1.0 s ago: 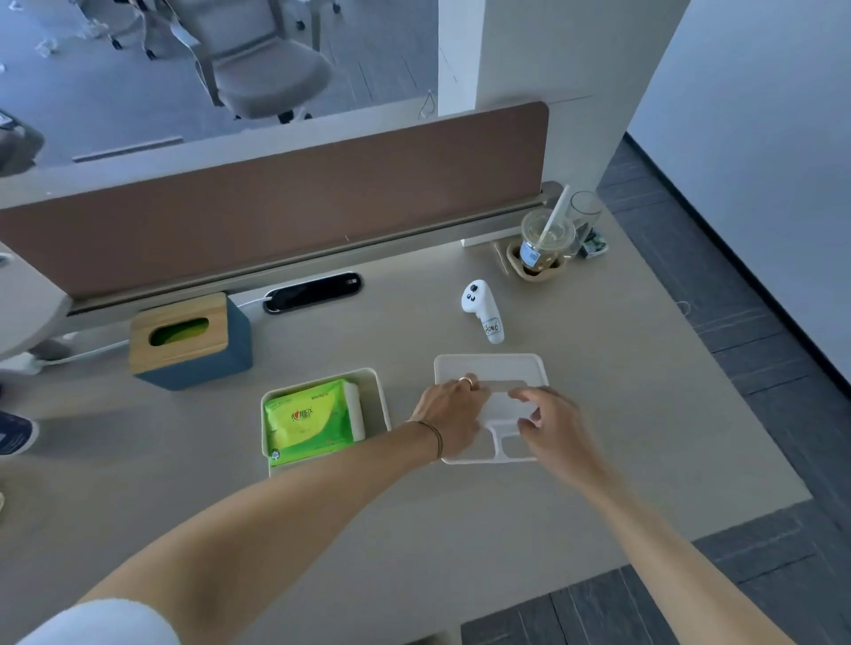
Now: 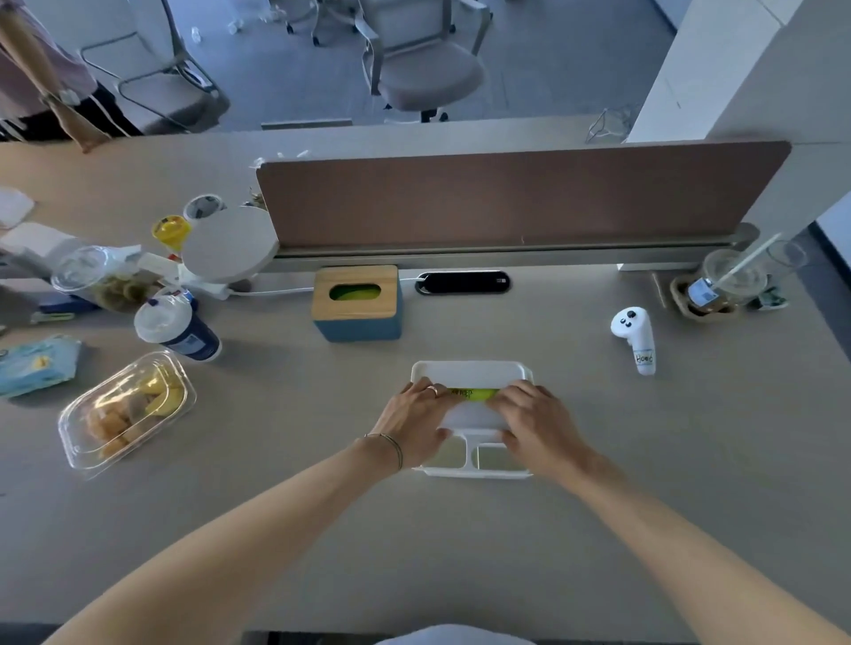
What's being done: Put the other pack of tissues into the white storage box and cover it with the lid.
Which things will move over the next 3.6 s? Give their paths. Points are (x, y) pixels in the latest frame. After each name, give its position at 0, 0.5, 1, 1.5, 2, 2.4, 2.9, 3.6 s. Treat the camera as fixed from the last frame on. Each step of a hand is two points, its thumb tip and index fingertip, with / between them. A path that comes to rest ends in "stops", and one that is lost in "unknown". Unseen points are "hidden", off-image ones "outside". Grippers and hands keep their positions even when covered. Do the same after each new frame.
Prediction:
white slotted lid: (472, 418) (477, 419) (478, 418) (477, 417) (479, 416) (480, 399) (471, 327) (445, 305)
white storage box: (472, 423) (472, 423) (472, 423) (472, 423) (480, 420) (480, 403) (471, 330) (446, 309)
green tissue pack: (473, 395) (473, 395) (473, 395) (473, 395) (478, 394) (479, 377) (470, 306) (446, 285)
left hand: (451, 425)/(465, 390) (458, 429)/(473, 396) (465, 415)/(460, 377) (463, 411)/(453, 372) (445, 407)/(441, 369) (462, 389)/(450, 352) (473, 328)/(451, 295) (466, 346)/(455, 281)
right hand: (509, 442)/(497, 417) (526, 442)/(504, 416) (484, 411)/(502, 375) (485, 409)/(506, 369) (520, 406)/(532, 373) (521, 388)/(537, 354) (496, 315)/(521, 286) (472, 284)/(489, 286)

